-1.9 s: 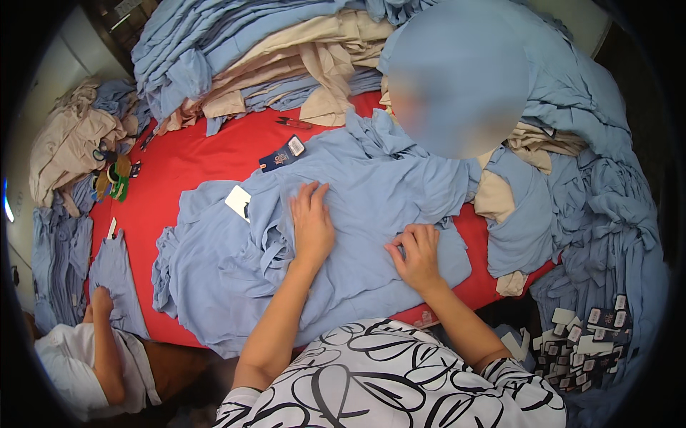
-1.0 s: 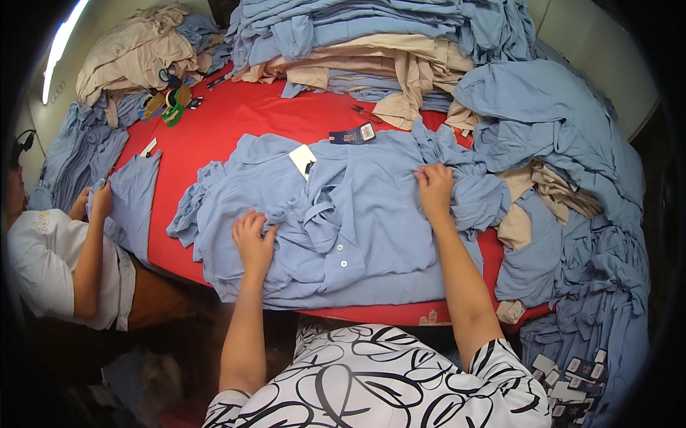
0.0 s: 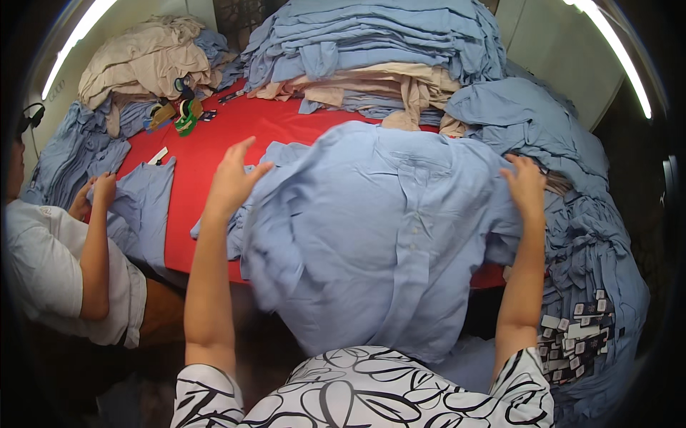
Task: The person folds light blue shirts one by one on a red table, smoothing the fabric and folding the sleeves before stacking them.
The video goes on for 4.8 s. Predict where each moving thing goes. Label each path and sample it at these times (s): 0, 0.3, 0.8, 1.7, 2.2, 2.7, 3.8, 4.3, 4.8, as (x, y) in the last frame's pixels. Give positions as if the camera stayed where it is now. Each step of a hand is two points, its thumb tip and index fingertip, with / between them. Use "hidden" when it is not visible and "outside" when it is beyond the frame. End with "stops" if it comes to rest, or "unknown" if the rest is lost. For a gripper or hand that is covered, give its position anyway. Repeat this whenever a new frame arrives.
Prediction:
light blue button shirt: (381, 230) (373, 219) (349, 218) (369, 203) (377, 214) (382, 202) (394, 206) (390, 207) (400, 213)
left hand: (265, 166)/(253, 148) (303, 238)/(288, 216) (275, 192)/(262, 181) (347, 142)/(350, 128) (349, 190)/(349, 175) (376, 216)/(376, 192) (405, 203)/(406, 186) (392, 194)/(392, 188) (448, 237)/(450, 205)
right hand: (514, 172)/(516, 169) (367, 211)/(363, 202) (339, 186)/(341, 167) (425, 162)/(413, 159) (433, 236)/(435, 217) (433, 227)/(437, 209) (458, 139)/(461, 141) (456, 150)/(465, 149) (461, 222)/(465, 220)

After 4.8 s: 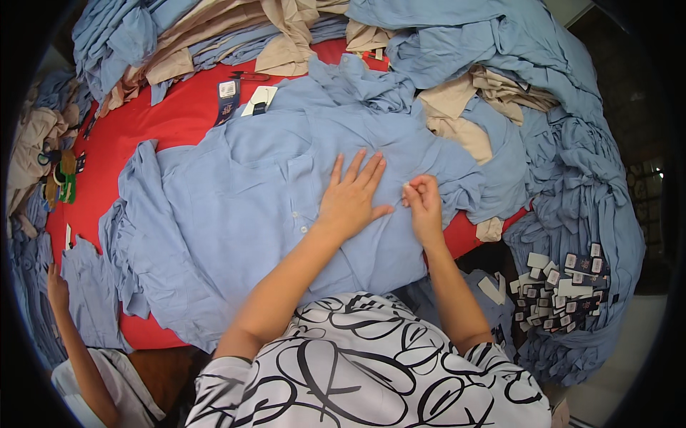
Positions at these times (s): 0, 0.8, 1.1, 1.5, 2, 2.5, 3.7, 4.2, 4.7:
light blue button shirt: (311, 198) (306, 205) (310, 199) (310, 201) (277, 215) (265, 219) (285, 206) (481, 390) (397, 367)
small white sticker: (406, 186) (383, 187) (387, 187) (387, 187) hidden hidden hidden hidden hidden
left hand: (388, 210)/(381, 163) (383, 201)/(372, 158) (380, 185)/(375, 165) (388, 222)/(389, 190) (238, 292)/(215, 267) (321, 301)/(320, 277) (31, 232)/(37, 207) (484, 351)/(486, 339) (400, 358)/(409, 336)
right hand: (404, 183)/(409, 178) (392, 188)/(402, 184) (447, 176)/(457, 164) (470, 165)/(477, 163) (331, 280)/(325, 272) (339, 290)/(337, 271) (528, 321)/(532, 303) (551, 421)/(557, 414) (472, 389)/(479, 388)

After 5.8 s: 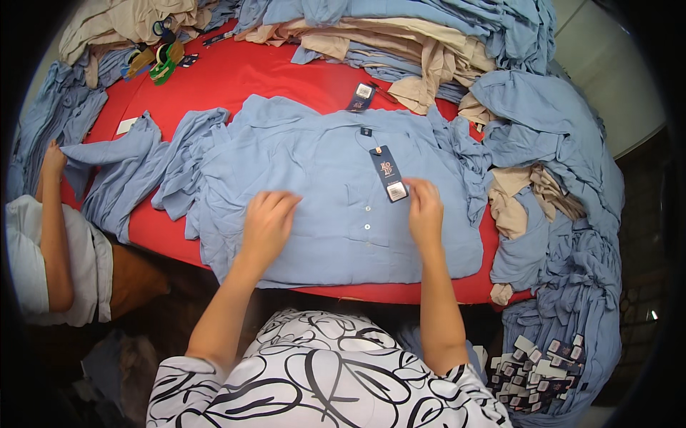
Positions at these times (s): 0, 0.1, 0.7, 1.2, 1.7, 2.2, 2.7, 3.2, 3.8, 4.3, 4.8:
light blue button shirt: (348, 203) (348, 203) (353, 205) (358, 197) (351, 196) (352, 194) (343, 191) (330, 192) (327, 195) stops
left hand: (291, 209)/(297, 196) (310, 182)/(320, 170) (345, 189)/(335, 176) (365, 158)/(372, 143) (331, 118)/(324, 114) (321, 111)/(310, 113) (237, 151)/(224, 147) (212, 163)/(205, 167) (210, 183)/(199, 190) (223, 206)/(221, 213) (222, 155)/(228, 145)
right hand: (412, 191)/(406, 182) (411, 169)/(405, 160) (390, 163)/(397, 159) (406, 100)/(408, 95) (381, 159)/(384, 155) (413, 137)/(418, 135) (288, 175)/(287, 153) (279, 180)/(286, 140) (276, 268)/(253, 245) (276, 268)/(255, 251) (294, 289)/(281, 273)

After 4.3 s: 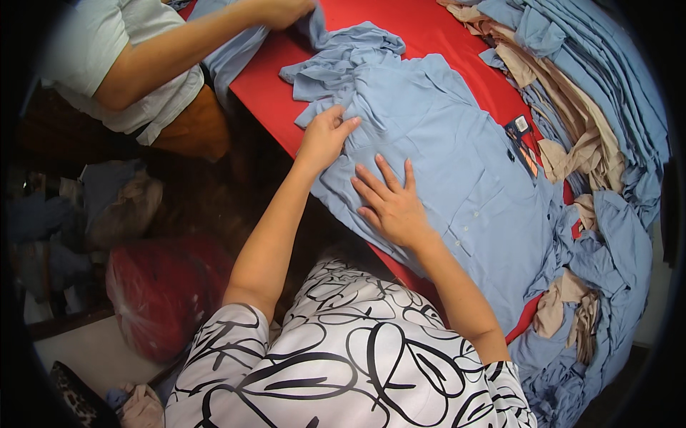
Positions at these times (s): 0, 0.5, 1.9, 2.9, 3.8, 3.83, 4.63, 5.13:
light blue button shirt: (445, 187) (459, 188) (472, 216) (448, 192) (454, 201) (453, 200) (462, 184) (439, 183)
left hand: (358, 121)/(347, 125) (408, 77)/(412, 75) (487, 256)/(509, 231) (375, 172)/(384, 143) (410, 185)/(411, 172) (407, 185)/(408, 172) (404, 165)/(407, 141) (432, 189)/(457, 170)
right hand: (362, 210)/(356, 181) (372, 241)/(372, 217) (539, 281)/(544, 278) (517, 311)/(517, 316) (478, 219)/(481, 202) (473, 213)/(474, 196) (533, 182)/(537, 172) (445, 231)/(453, 225)

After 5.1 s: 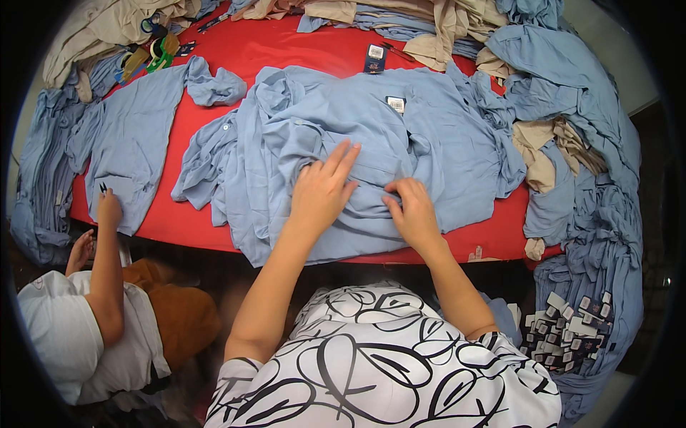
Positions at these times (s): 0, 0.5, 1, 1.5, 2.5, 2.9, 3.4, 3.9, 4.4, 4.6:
light blue button shirt: (348, 171) (319, 165) (313, 170) (388, 185) (366, 160) (359, 166) (364, 163) (362, 166) (346, 165) (339, 163)
left hand: (347, 181)/(351, 150) (183, 216)/(188, 197) (183, 190)/(179, 168) (294, 241)/(272, 228) (203, 97)/(188, 81) (225, 208)/(209, 204) (292, 235)/(278, 207) (277, 238)/(275, 237) (219, 216)/(227, 220) (198, 221)/(208, 222)
right hand: (387, 200)/(389, 190) (353, 205)/(353, 182) (336, 238)/(339, 212) (541, 199)/(535, 186) (512, 93)/(512, 81) (488, 204)/(494, 202) (446, 229)/(441, 220) (429, 235)/(428, 221) (417, 231)/(420, 223) (421, 233)/(426, 228)

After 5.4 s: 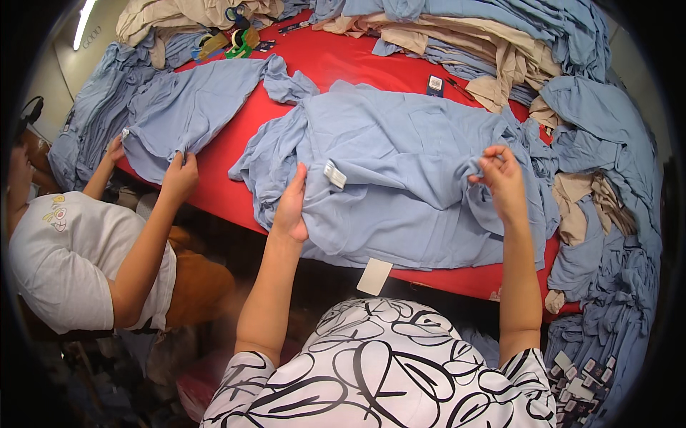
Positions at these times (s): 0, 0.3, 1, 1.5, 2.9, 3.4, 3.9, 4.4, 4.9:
light blue button shirt: (397, 171) (394, 174) (399, 201) (393, 184) hidden hidden hidden hidden hidden
left hand: (302, 163)/(334, 165) (298, 158)/(328, 155) (231, 245)/(246, 219) (261, 142)/(255, 149) outside (415, 185)/(418, 117) (416, 221)/(419, 196) (333, 166)/(331, 152) (276, 160)/(270, 167)
right hand: (485, 158)/(485, 154) (469, 185)/(466, 177) (515, 250)/(507, 238) (539, 159)/(535, 161) (566, 117)/(560, 114) (422, 179)/(421, 174) (429, 181)/(434, 177) (391, 176)/(388, 161) (339, 184)/(351, 147)

